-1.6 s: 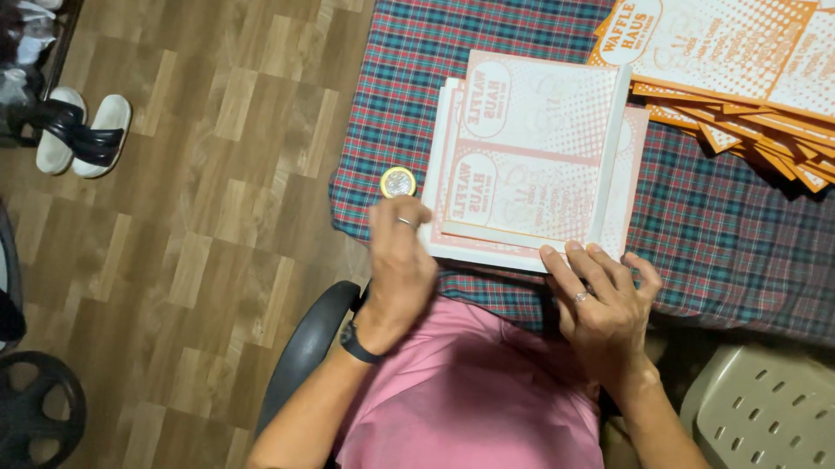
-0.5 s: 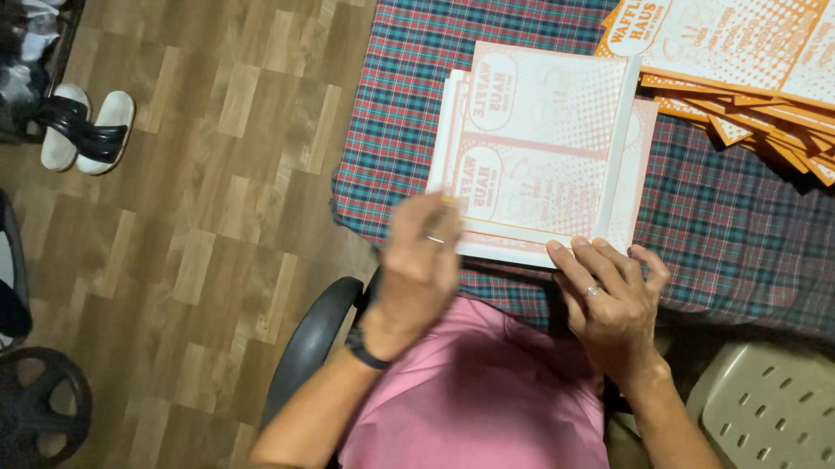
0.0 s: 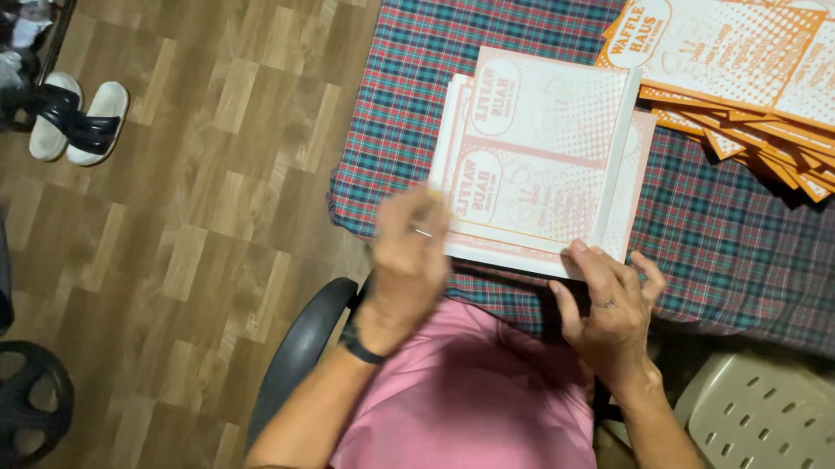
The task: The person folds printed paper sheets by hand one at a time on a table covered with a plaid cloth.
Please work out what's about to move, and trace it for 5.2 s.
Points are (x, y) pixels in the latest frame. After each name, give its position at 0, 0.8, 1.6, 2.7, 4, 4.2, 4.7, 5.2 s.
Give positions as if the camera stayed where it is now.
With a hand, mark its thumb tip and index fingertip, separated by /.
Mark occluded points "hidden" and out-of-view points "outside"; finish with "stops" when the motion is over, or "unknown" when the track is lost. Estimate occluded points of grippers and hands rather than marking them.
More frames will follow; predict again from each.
small round yellow cap: (436, 199) hidden (556, 253) (696, 252) (743, 280) stops
orange-printed Waffle Haus paper sheet: (545, 151) (544, 152) (549, 156) (532, 161) (540, 287) (540, 288) (525, 281) (527, 281)
left hand: (443, 215)/(439, 203) (568, 259)/(571, 243) (550, 282)/(530, 240) (547, 278)/(530, 251) (582, 258)/(590, 218) (578, 254)/(583, 228) (554, 231)/(553, 217) (540, 240)/(538, 226)
right hand: (554, 279)/(575, 246) (560, 278)/(588, 244) (539, 277)/(561, 244) (685, 251)/(692, 248) (584, 267)/(569, 252) (580, 269)/(567, 252) (604, 300)/(606, 295) (612, 306)/(613, 304)

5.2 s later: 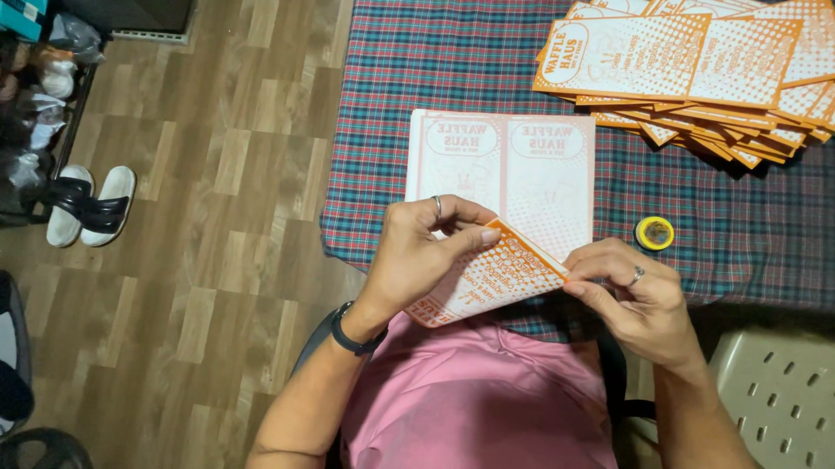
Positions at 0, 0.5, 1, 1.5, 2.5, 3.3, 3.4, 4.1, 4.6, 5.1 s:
orange-printed Waffle Haus paper sheet: (492, 274) (492, 275) (490, 274) (485, 277) (485, 245) (545, 182) (589, 146) (505, 163) (506, 167) (519, 173)
left hand: (495, 235)/(492, 224) (497, 236)/(492, 227) (493, 234)/(493, 229) (486, 226)/(481, 225) (483, 195)/(480, 196) (528, 130)/(533, 130) (542, 121)/(570, 106) (481, 228)/(478, 229) (479, 233)/(472, 231) (496, 242)/(484, 253)
right hand: (570, 284)/(571, 282) (567, 283)/(569, 281) (563, 283)/(566, 279) (558, 282)/(562, 276) (556, 251)/(558, 222) (617, 192)/(627, 174) (654, 158)/(665, 154) (537, 236)/(533, 230) (535, 243)/(529, 234) (547, 251)/(543, 242)

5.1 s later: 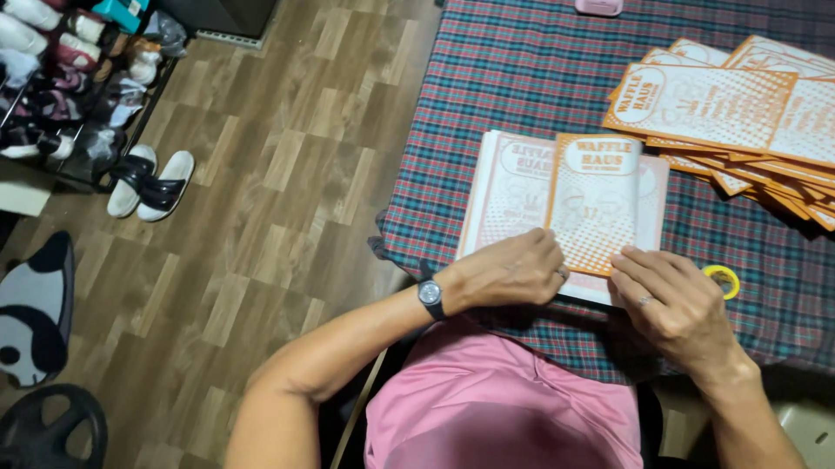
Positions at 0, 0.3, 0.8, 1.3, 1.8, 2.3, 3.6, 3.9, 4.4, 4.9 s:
left hand: (560, 268)/(545, 277) (562, 271)/(547, 278) (565, 277)/(544, 283) (564, 276)/(542, 280) (559, 273)/(544, 283) (534, 267)/(531, 273) (547, 269)/(532, 276) (559, 265)/(569, 245) (553, 273)/(571, 218) (549, 271)/(571, 218)
right hand: (613, 283)/(611, 274) (617, 288)/(610, 277) (622, 297)/(609, 286) (619, 295)/(609, 280) (627, 290)/(611, 279) (619, 291)/(611, 279) (620, 292)/(608, 276) (621, 291)/(607, 276) (625, 293)/(611, 278) (691, 287)/(709, 280)

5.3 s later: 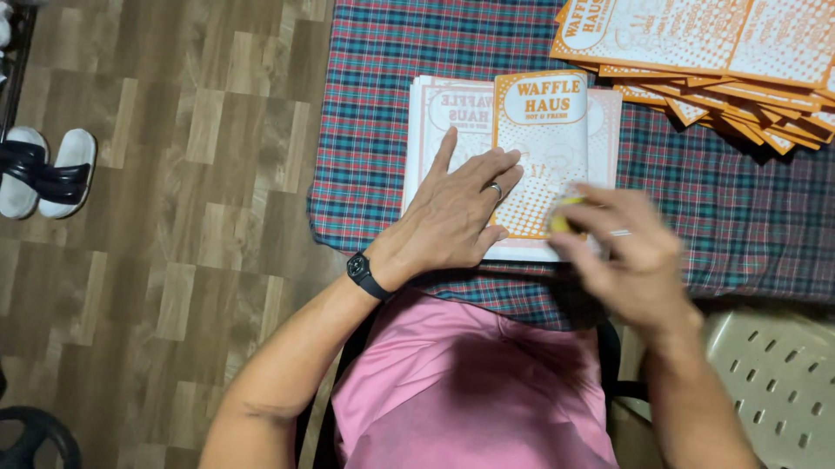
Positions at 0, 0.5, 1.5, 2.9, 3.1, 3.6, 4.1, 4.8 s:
small round yellow cap: (565, 216) (572, 218) (570, 190) (571, 184) (570, 184) (570, 119) (582, 114) (587, 83)
left hand: (499, 238)/(520, 172) (499, 237)/(521, 171) (495, 245)/(520, 194) (499, 235)/(555, 202) (487, 233)/(555, 199) (516, 241)/(557, 204) (525, 261)/(567, 223) (519, 259)/(565, 223)
right hand: (555, 234)/(561, 215) (568, 225)/(575, 207) (564, 201)/(578, 179) (564, 194)/(578, 178) (565, 193)/(577, 179) (564, 130)/(578, 114) (579, 122)/(591, 109) (575, 93)/(592, 79)

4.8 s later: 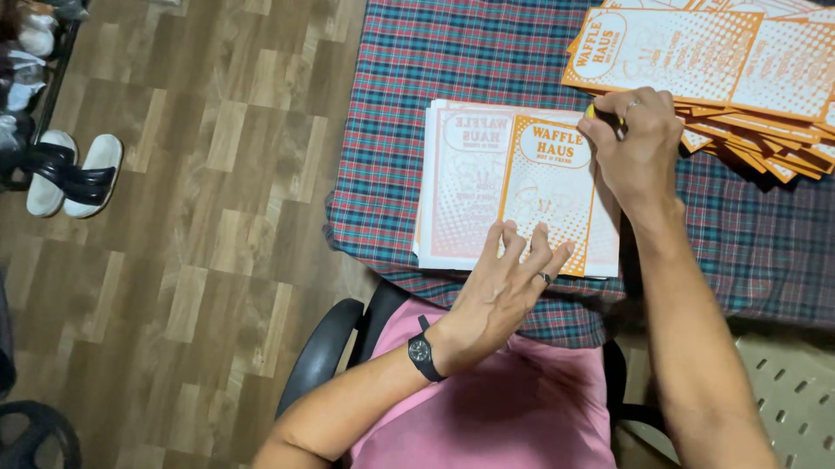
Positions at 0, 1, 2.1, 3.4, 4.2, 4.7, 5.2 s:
small round yellow cap: (594, 112) (581, 250) (678, 244) stops
orange-printed Waffle Haus paper sheet: (545, 193) (525, 177) (713, 120) (749, 65) stops
pale face-down Waffle Haus sheets: (472, 182) (472, 182) (472, 182) (529, 187) stops
left hand: (526, 276)/(570, 243) (511, 264)/(550, 219) (529, 234)/(560, 220) (449, 272)/(420, 248) (447, 260)/(432, 236) (447, 257)/(432, 233) (499, 258)/(492, 249)
right hand: (582, 121)/(598, 108) (575, 258)/(580, 243) (800, 162)/(811, 170) (594, 289)/(615, 258) (593, 278)/(602, 260) (596, 275)/(602, 263) (600, 274)/(601, 263)

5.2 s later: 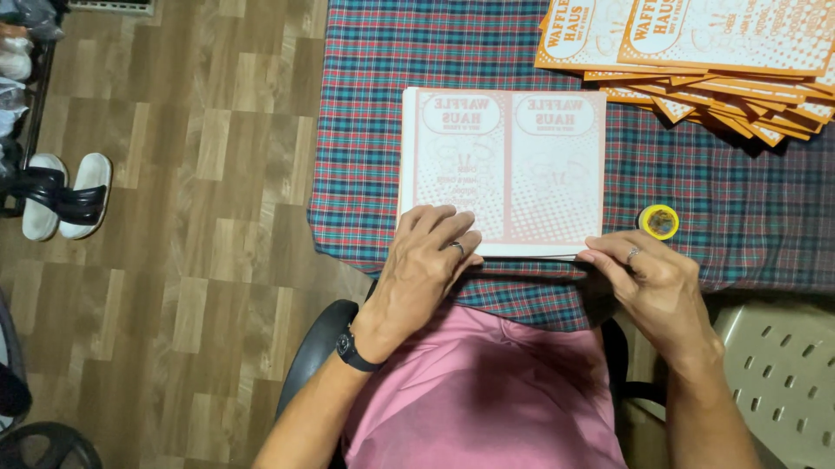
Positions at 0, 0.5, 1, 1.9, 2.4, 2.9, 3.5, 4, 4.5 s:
pale face-down Waffle Haus sheets: (508, 172) (507, 172) (509, 172) (507, 170) (511, 172) (510, 166) (509, 170) (513, 164) (541, 155)
left hand: (483, 249)/(474, 241) (480, 248)/(477, 235) (486, 246)/(479, 242) (491, 247)/(472, 237) (493, 248)/(473, 237) (490, 234)/(476, 237) (495, 253)/(475, 236) (485, 231)/(475, 236) (436, 170)/(371, 110)
right hand: (588, 257)/(589, 247) (587, 258)/(590, 248) (542, 252)/(542, 241) (561, 256)/(555, 219) (578, 234)/(566, 221) (575, 271)/(570, 213) (575, 235)/(570, 213) (656, 160)/(590, 205) (619, 198)/(641, 183)

